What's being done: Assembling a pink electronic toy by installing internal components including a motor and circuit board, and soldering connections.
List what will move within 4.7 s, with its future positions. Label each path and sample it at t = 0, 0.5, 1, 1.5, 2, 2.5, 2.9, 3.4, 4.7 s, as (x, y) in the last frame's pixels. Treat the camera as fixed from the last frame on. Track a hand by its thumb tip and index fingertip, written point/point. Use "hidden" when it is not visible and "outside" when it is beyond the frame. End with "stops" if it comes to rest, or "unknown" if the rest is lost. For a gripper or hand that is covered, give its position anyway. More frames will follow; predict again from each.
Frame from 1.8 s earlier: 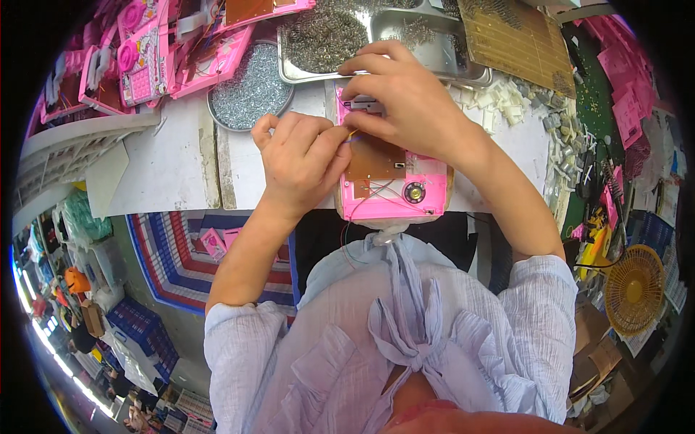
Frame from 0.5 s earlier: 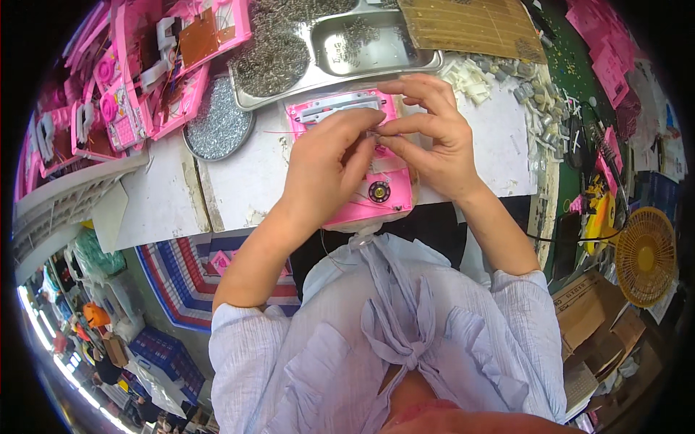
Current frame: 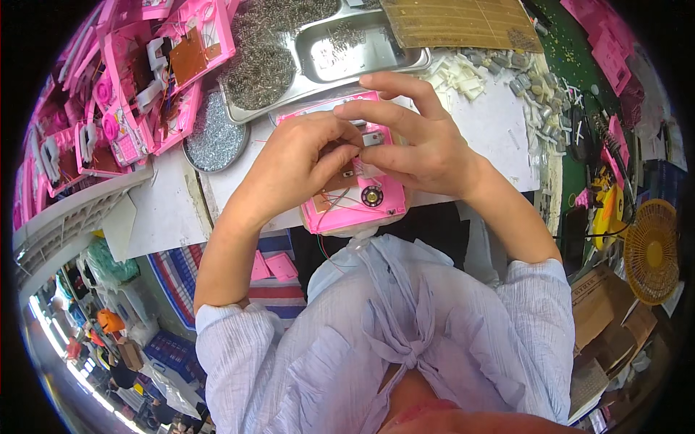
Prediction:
pink toy housing with circuit board and motor: (345, 171) (349, 163) (352, 161) stops
black soldering iron: (623, 174) (623, 174) (625, 179) (507, 147) (465, 128) (459, 139) (460, 137) (468, 133) (463, 151)
left hand: (351, 149)/(352, 143) (343, 145)/(346, 133) (354, 141)/(357, 139) (365, 142)/(362, 137) (365, 142)/(361, 136) (365, 140)/(362, 134) (366, 140)/(361, 135) (366, 142)/(362, 135) (365, 153)/(365, 146)
right hand: (374, 160)/(375, 153) (562, 176)/(568, 168) (628, 185)/(622, 182) (500, 192)/(504, 170) (444, 185)/(452, 163) (435, 187)/(444, 167) (440, 189)/(452, 167) (445, 186)/(457, 163) (441, 200)/(452, 178)

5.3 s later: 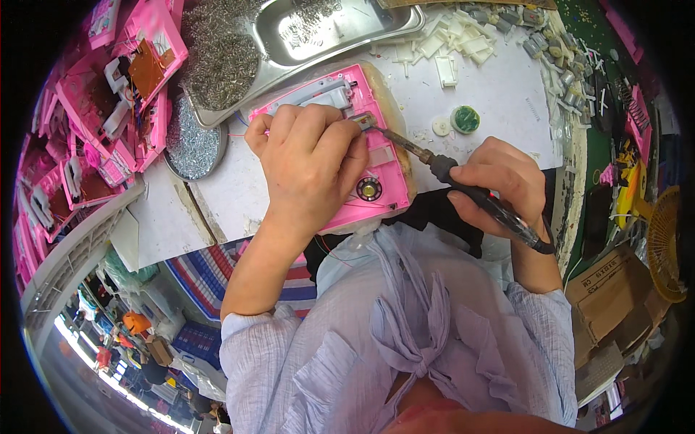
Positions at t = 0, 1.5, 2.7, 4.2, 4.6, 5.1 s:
pink toy housing with circuit board and motor: (341, 150) (330, 156) (330, 158) (336, 155) stops
black soldering iron: (463, 181) (432, 105) (397, 111) (420, 160) (411, 156) (414, 157)
left hand: (355, 137)/(355, 133) (303, 124)/(297, 117) (318, 131)/(310, 131) stops
right hand: (450, 187)/(457, 170) (415, 147)/(417, 85) (373, 146)/(369, 99) (413, 164)/(402, 151) (403, 159)/(389, 145) (405, 164)/(398, 146)

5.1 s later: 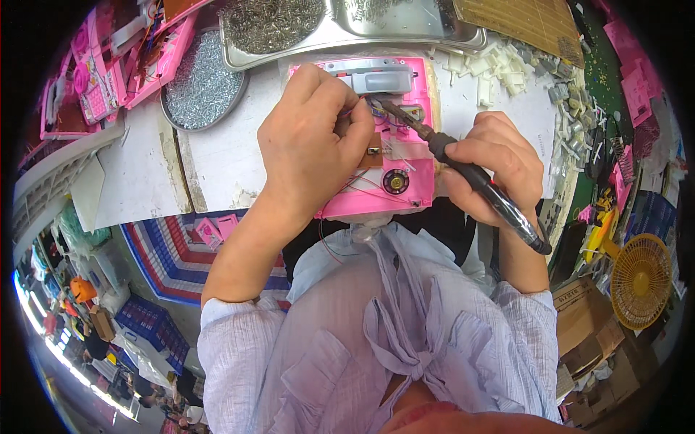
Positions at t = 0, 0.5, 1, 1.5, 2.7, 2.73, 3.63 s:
black soldering iron: (459, 161) (484, 171) (521, 170) (449, 120) (479, 222) (479, 221) (490, 226)
left hand: (361, 107)/(351, 111) (358, 104)/(349, 108) (361, 145)/(359, 126) (389, 144)/(384, 137) (380, 171)/(389, 160) stops
right hand: (443, 165)/(453, 146) (467, 174)/(487, 157) (501, 177)/(523, 157) (424, 141)/(432, 92) (463, 223)/(466, 207) (463, 222)/(466, 207) (477, 225)/(482, 210)

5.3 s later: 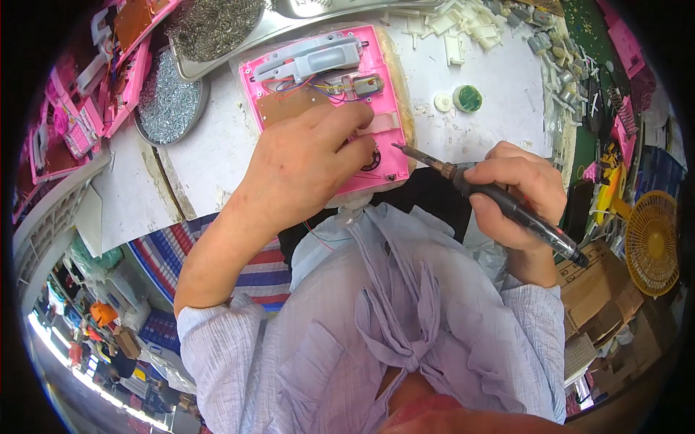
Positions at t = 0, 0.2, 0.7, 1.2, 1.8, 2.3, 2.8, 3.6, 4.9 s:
black soldering iron: (485, 189) (486, 189) (501, 191) (581, 201) (630, 241) (649, 207) (646, 162) stops
left hand: (349, 157)/(363, 142) (348, 158)/(361, 142) (345, 162)/(352, 144) (360, 173)/(374, 155) (317, 148)/(331, 136) (313, 149)/(329, 135) (324, 168)/(335, 154) (331, 159)/(345, 140) (350, 91)/(345, 79)
right hand: (469, 197)/(473, 170) (468, 195)/(472, 172) (472, 198)/(479, 171) (570, 197)/(578, 176) (621, 238)/(626, 228) (640, 172)/(641, 168) (575, 157)/(577, 141) (369, 169)/(380, 161) (384, 81)/(394, 76)

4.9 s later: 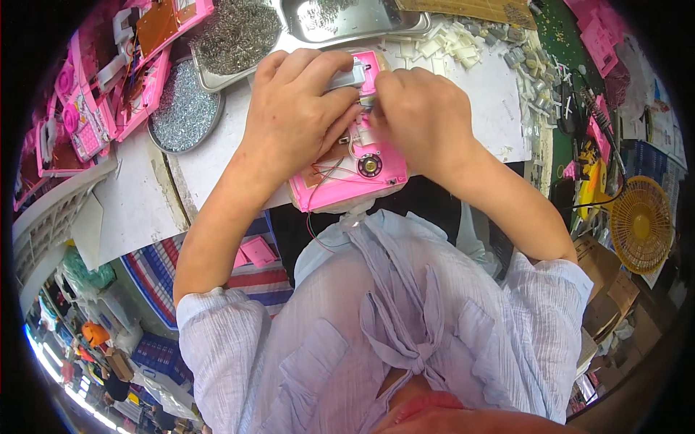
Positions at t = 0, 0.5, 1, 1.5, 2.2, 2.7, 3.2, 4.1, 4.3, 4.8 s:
pink toy housing with circuit board and motor: (339, 132) (340, 141) (337, 141) (351, 136) (343, 131) (347, 163) (342, 142) (333, 139) stops
pink plastic back cover: hidden hidden hidden hidden hidden (309, 53) (336, 123) (337, 126) stops
left hand: (353, 108)/(349, 98) (367, 91)/(381, 69) (360, 92)/(371, 69) (364, 98)/(376, 74) (363, 89)/(375, 60) (257, 97)/(280, 89) (309, 151)/(271, 98) (275, 162)/(258, 133) (187, 126)/(180, 126) (177, 121)/(175, 125)
right hand: (381, 100)/(390, 95) (385, 107)/(393, 103) (371, 105)/(386, 106) (572, 17)/(581, 25) unknown

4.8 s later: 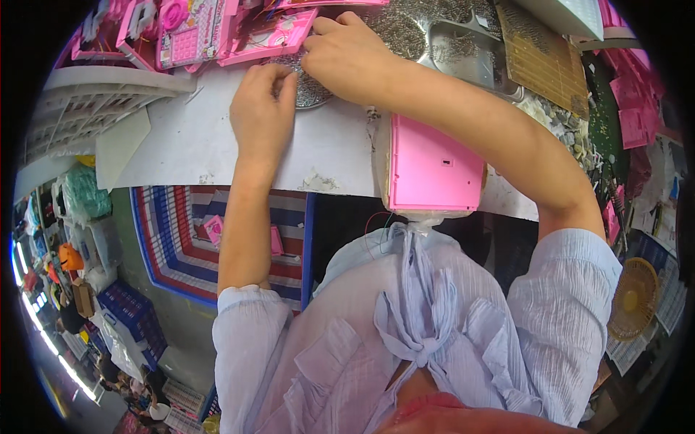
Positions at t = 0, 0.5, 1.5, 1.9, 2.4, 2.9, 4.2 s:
left hand: (294, 76)/(289, 78) (398, 112)/(388, 111) (404, 112)/(382, 114) (385, 116)/(382, 113) (391, 109)/(376, 108) (394, 111)/(378, 107) (298, 84)/(290, 85)
right hand: (319, 72)/(323, 67) (459, 67)/(458, 63) (475, 75)/(472, 65) (418, 93)/(413, 80) (470, 98)/(467, 90) (475, 92)/(470, 82) (382, 68)/(374, 60)

